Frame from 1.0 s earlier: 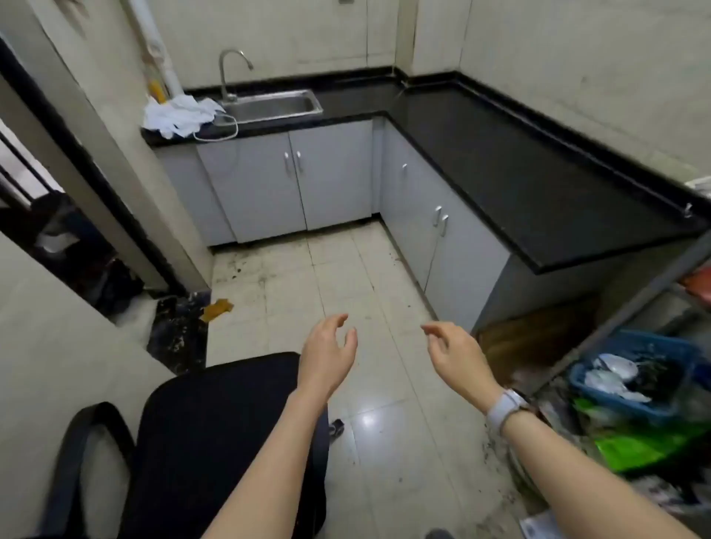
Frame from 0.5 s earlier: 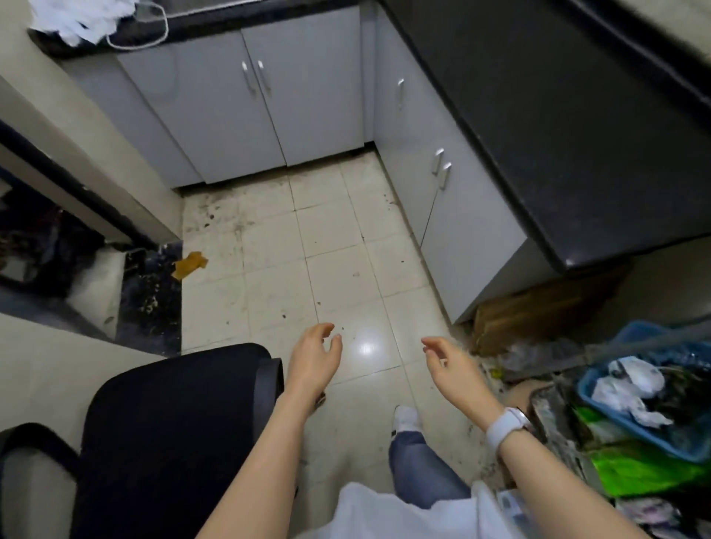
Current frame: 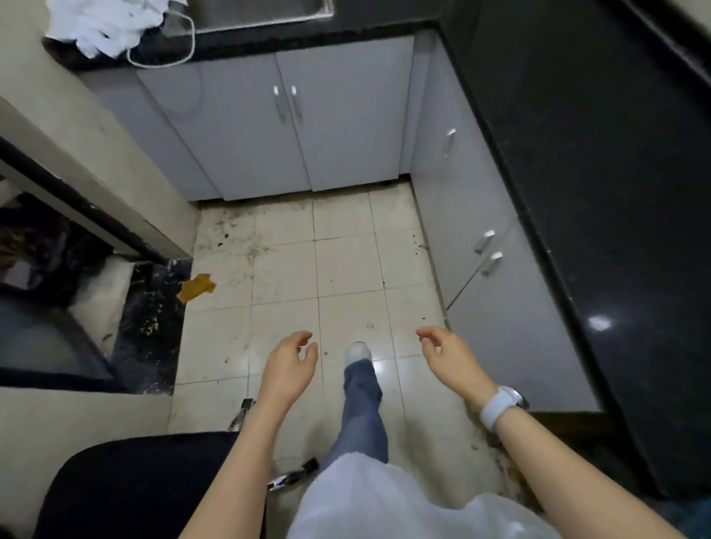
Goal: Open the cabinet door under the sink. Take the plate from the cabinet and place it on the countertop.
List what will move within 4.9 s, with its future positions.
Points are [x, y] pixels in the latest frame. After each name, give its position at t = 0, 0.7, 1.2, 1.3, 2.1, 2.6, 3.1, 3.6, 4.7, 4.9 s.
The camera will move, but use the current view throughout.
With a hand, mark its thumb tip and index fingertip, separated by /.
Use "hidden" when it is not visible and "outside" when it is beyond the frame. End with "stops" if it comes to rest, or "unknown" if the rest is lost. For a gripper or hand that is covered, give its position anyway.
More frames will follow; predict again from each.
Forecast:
grey cabinet door: [435, 139] [435, 139] [435, 139] [435, 139] [435, 139] [414, 123] [395, 107] [374, 114] stops
white plate with red patterned rim: hidden hidden hidden hidden hidden [460, 105] [460, 105] [460, 105] [431, 123] [408, 118]
left hand: [312, 343]/[309, 332] [327, 120]/[326, 122] [377, 61]/[377, 66] [390, 64]/[393, 70] [437, 145]/[453, 145] [388, 105]/[398, 106] [364, 62]/[374, 54] [411, 121]/[424, 115] [406, 129]/[406, 134] [399, 119]/[401, 122]
right hand: [425, 341]/[416, 334] [394, 122]/[391, 126] [419, 81]/[417, 86] [426, 87]/[425, 93] [447, 146]/[462, 151] [388, 123]/[400, 115] [368, 105]/[373, 100] [428, 141]/[432, 142] [421, 148]/[423, 149] [400, 145]/[402, 146]

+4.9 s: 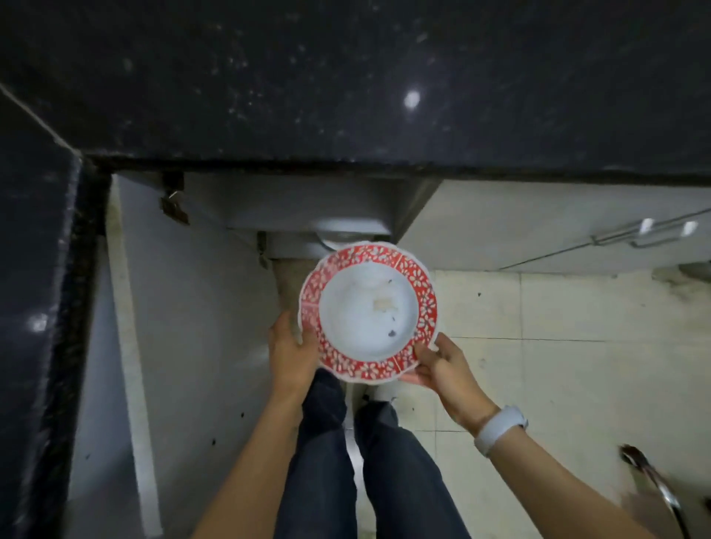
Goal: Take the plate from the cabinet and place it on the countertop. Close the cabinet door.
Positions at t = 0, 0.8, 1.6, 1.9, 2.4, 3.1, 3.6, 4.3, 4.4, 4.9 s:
grey cabinet door: [194, 345] [194, 345] [194, 345] [194, 345] [194, 345] [194, 345] [194, 345] [194, 345] [194, 345] [200, 309]
white plate with red patterned rim: [369, 311] outside outside outside outside outside outside hidden hidden hidden
left hand: [313, 317]/[298, 306] outside outside outside outside outside outside outside outside outside
right hand: [407, 335]/[403, 328] outside outside outside outside outside outside outside [311, 523]/[273, 515] [165, 471]/[136, 458]

